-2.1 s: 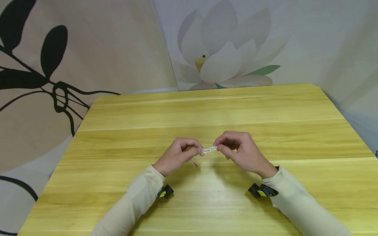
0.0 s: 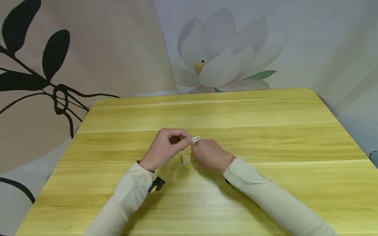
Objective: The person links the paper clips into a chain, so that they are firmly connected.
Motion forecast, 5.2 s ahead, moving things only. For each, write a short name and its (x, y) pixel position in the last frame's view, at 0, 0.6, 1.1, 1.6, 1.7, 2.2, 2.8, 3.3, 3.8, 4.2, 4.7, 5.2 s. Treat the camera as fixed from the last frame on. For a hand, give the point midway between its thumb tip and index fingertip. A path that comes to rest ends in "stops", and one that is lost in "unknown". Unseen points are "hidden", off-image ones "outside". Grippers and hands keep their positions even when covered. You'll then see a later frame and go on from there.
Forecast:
chain of colored paper clips: (182, 145) (184, 145) (182, 143) (184, 143) (184, 143) (185, 143) (188, 144) (185, 146) (190, 149) (190, 152) (195, 147) (198, 149)
white paper clip: (199, 148) (202, 138) (202, 131) (201, 131) (202, 131) (205, 134) hidden hidden hidden hidden hidden hidden
left hand: (189, 142) (190, 141) (189, 138) (191, 138) (191, 138) (191, 137) (192, 134) (189, 132) (183, 136) (183, 133) (184, 141) (188, 139)
right hand: (196, 155) (198, 140) (201, 133) (200, 134) (200, 135) (202, 137) (188, 148) (192, 166) (207, 160) (211, 153) (215, 144) (220, 134)

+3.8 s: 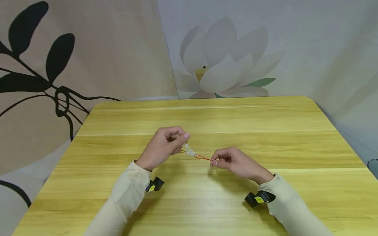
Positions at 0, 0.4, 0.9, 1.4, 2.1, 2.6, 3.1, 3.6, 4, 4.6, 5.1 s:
chain of colored paper clips: (192, 153) (192, 156) (197, 152) (200, 154) (206, 139) (205, 148) (203, 168) (205, 166) (205, 164) stops
left hand: (185, 140) (185, 137) (185, 145) (190, 143) (182, 142) (182, 140) (189, 149) (197, 153) stops
right hand: (208, 164) (212, 158) (216, 149) (221, 139) (238, 128) (233, 132) (214, 149) (209, 154) stops

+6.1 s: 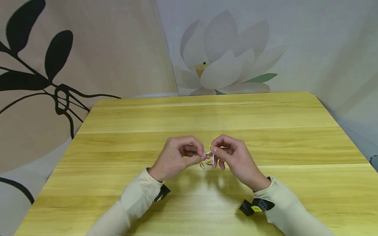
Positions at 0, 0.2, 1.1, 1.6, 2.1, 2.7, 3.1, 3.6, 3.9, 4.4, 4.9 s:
left hand: (201, 157) (201, 158) (204, 154) (203, 153) (200, 149) (201, 148) (200, 151) (200, 153) (200, 154) (199, 153) (194, 148)

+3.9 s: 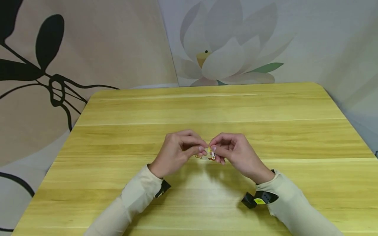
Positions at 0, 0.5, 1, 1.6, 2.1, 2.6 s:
left hand: (203, 149) (202, 148) (197, 143) (197, 154) (194, 142) (191, 151)
right hand: (207, 148) (207, 151) (209, 149) (216, 138) (211, 143) (212, 156)

